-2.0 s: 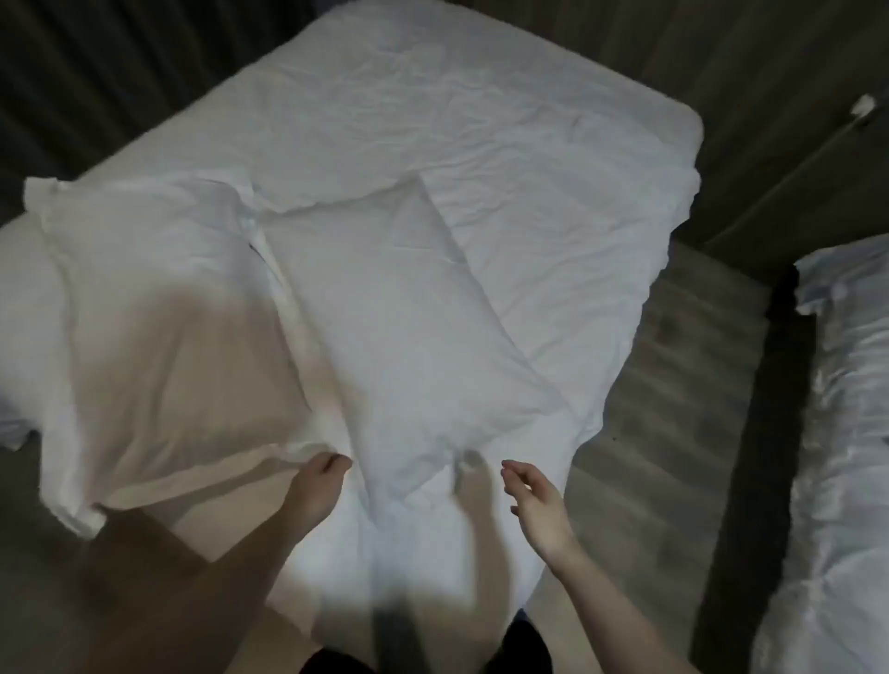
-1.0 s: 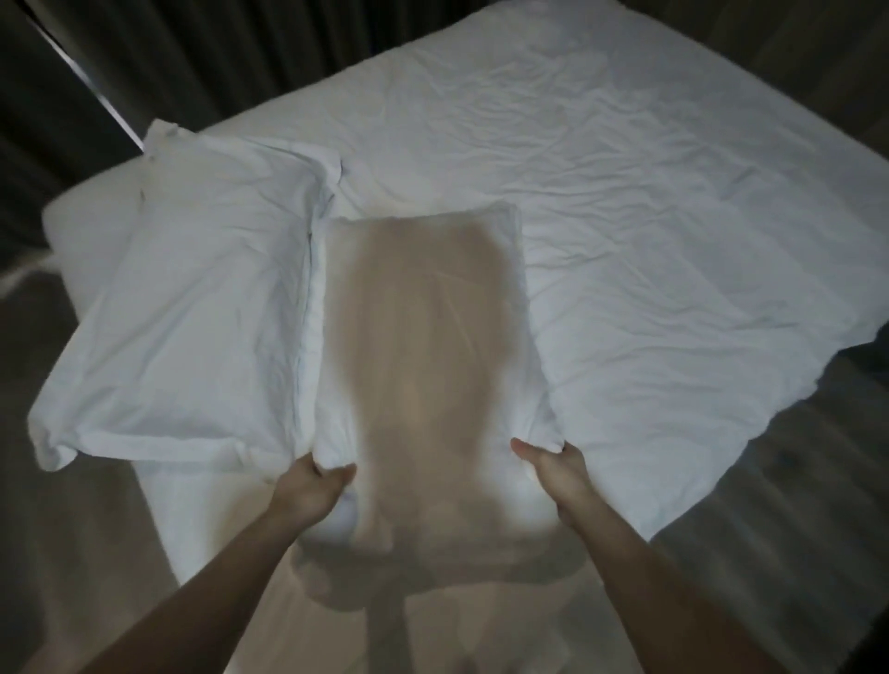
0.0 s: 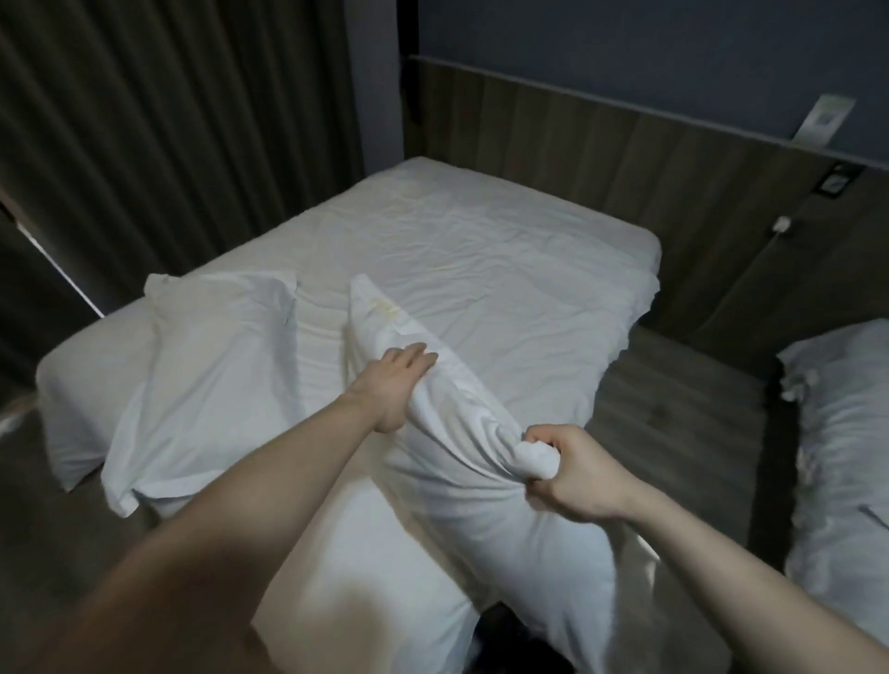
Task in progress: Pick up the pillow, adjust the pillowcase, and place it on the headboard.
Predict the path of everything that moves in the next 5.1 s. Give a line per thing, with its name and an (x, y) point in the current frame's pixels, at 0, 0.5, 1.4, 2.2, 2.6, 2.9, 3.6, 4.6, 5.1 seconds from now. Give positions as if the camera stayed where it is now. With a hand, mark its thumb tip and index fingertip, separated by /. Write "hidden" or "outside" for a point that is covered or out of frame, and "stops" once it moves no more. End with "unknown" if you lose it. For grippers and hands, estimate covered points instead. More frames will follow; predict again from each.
white pillow: (479, 486) (544, 474) (574, 326) (655, 242) (657, 218) (652, 204) (643, 193) (648, 203) (647, 194)
left hand: (395, 412)/(428, 355) (465, 410)/(461, 398) (587, 269)/(576, 268) (640, 186)/(633, 181) (642, 160)/(636, 159) (636, 148)/(634, 148) (631, 143)/(629, 143) (625, 151)/(628, 158) (627, 141)/(621, 151)
right hand: (544, 491)/(540, 475) (641, 413)/(653, 407) (654, 291)/(668, 289) (707, 192)/(731, 192) (702, 171)/(725, 168) (694, 156)/(711, 156) (680, 151)/(683, 157) (693, 163)/(694, 162) (703, 156)/(701, 155)

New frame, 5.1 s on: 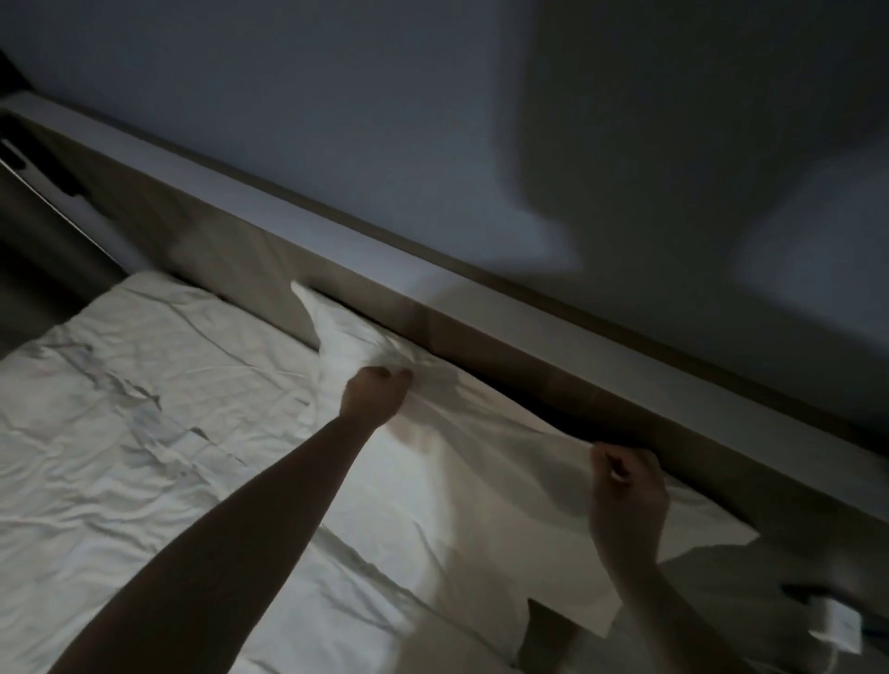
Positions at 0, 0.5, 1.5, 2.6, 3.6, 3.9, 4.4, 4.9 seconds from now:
white pillow: (479, 493) (472, 483) (466, 480) (447, 469) (467, 479) (477, 478) (489, 486) (499, 484)
left hand: (408, 371)/(401, 392) (387, 345)/(389, 364) (341, 311)/(326, 307) (326, 286)/(307, 269) (520, 419)/(533, 387) (570, 461)/(579, 427) (578, 405)/(567, 403) (590, 414)/(579, 414)
right hand: (601, 460)/(596, 456) (536, 451)/(562, 418) (555, 430)/(564, 416) (466, 353)/(463, 352) (653, 499)/(661, 496) (652, 505)/(650, 497) (723, 522)/(745, 539) (775, 519)/(831, 550)

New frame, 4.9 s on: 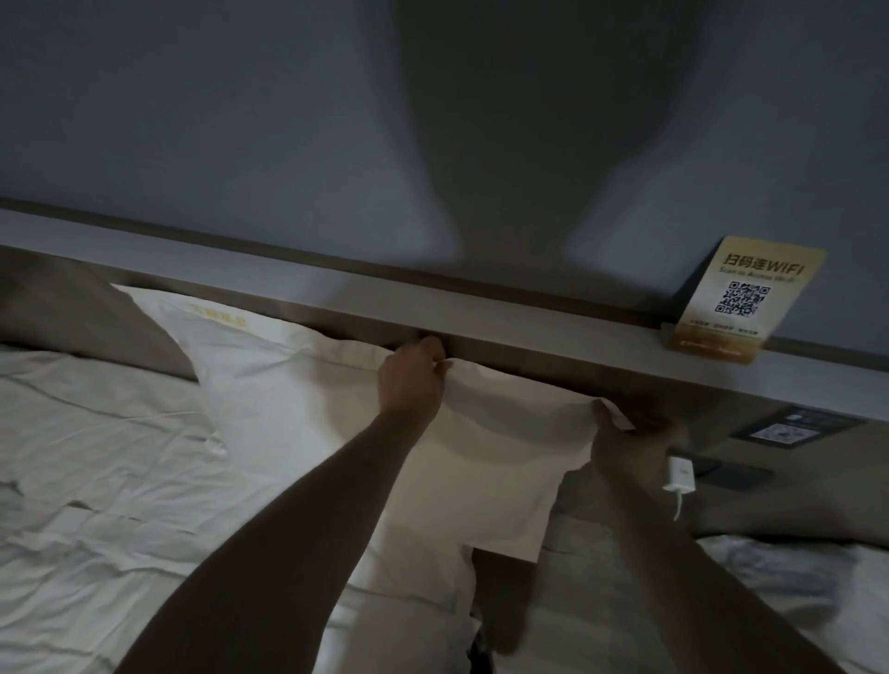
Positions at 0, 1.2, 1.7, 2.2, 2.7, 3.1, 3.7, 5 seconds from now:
left hand: (448, 359)/(438, 362) (235, 375)/(263, 401) (283, 389)/(290, 404) (308, 396)/(314, 423) (308, 395)/(291, 388) (387, 379)/(391, 351) (360, 395)/(339, 359) (325, 371)/(289, 335)
right hand: (601, 402)/(644, 413) (518, 428)/(536, 423) (523, 415)/(541, 432) (561, 391)/(560, 412) (494, 429)/(525, 425) (458, 387)/(469, 364) (462, 396)/(472, 376) (419, 444)/(430, 388)

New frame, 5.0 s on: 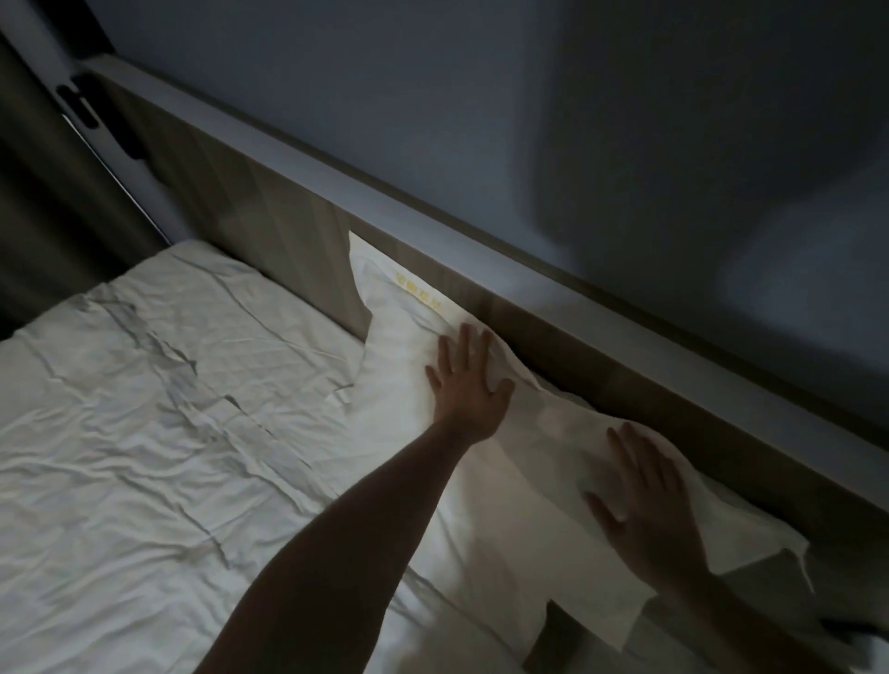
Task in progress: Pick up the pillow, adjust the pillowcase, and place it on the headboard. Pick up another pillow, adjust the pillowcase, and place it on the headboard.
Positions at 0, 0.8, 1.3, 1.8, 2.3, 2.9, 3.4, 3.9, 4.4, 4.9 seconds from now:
white pillow: (503, 466) (493, 421) stops
left hand: (510, 377)/(484, 330) outside outside unknown
right hand: (584, 492)/(611, 437) outside/(559, 629) outside unknown

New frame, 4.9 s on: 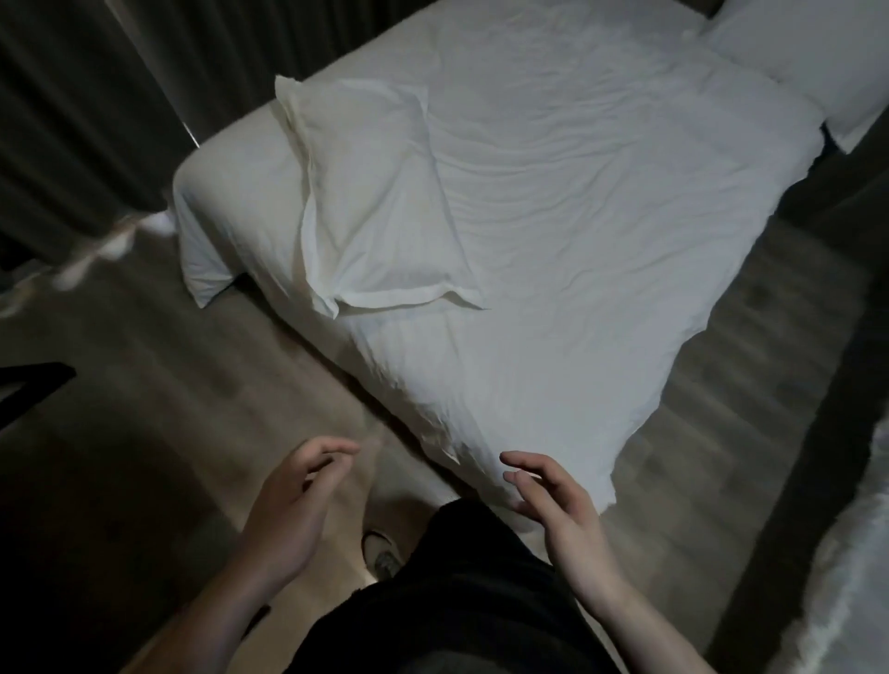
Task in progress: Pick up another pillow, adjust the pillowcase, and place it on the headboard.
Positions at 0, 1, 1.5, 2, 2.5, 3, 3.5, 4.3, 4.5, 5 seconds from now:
white pillow: (375, 197) (375, 197) (375, 197) (366, 190) (302, 166) (183, 71) (122, 29) outside outside outside
left hand: (344, 450)/(360, 444) (228, 172)/(236, 163) (304, 169)/(304, 176) (349, 178)/(340, 207) (308, 104)/(309, 99) outside outside outside outside outside
right hand: (517, 476)/(504, 462) (351, 213)/(345, 201) (354, 214)/(355, 204) (337, 218)/(345, 225) (323, 137)/(344, 134) (259, 1)/(282, 3) outside outside outside outside

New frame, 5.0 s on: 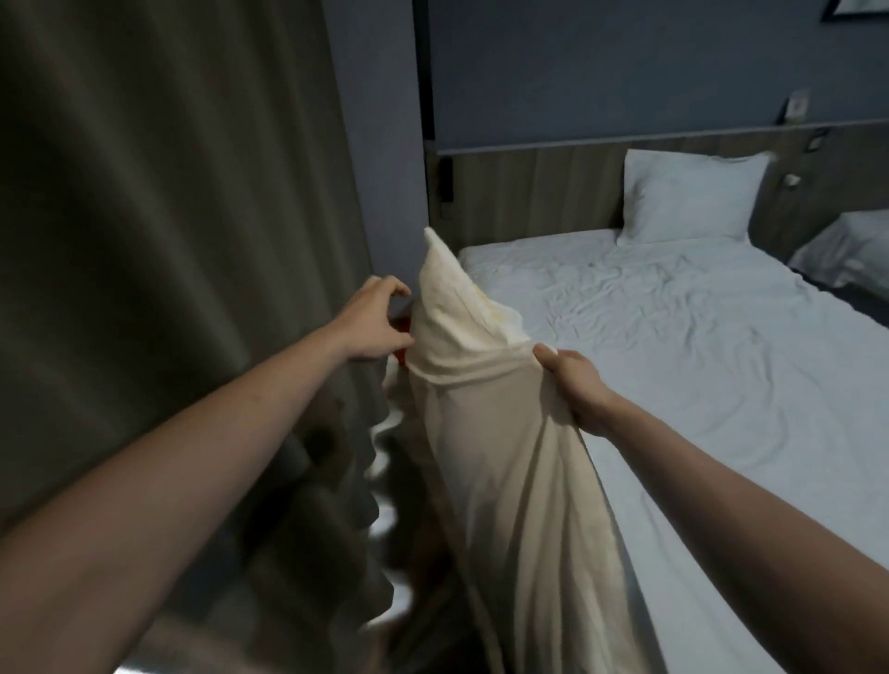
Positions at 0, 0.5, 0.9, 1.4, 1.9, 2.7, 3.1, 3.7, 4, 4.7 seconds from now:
white pillow: (514, 479) (514, 415) (491, 336) (456, 273) (462, 229) (470, 205) (495, 210) (515, 227) (514, 232) (521, 233)
left hand: (412, 343)/(403, 296) (438, 349)/(421, 329) (452, 282)/(455, 274) (440, 190)/(443, 184) (454, 151)/(459, 152) (446, 149)/(446, 158) (464, 167)/(458, 179) (478, 197)/(471, 199) (473, 209)/(455, 208) (490, 212)/(471, 209)
right hand: (534, 349)/(521, 372) (525, 317)/(516, 334) (539, 271)/(538, 292) (517, 270)/(530, 274) (532, 245)/(544, 238) (539, 179)/(537, 181) (553, 171)/(552, 178) (562, 186)/(558, 190) (559, 209)/(571, 206) (583, 200)/(585, 207)

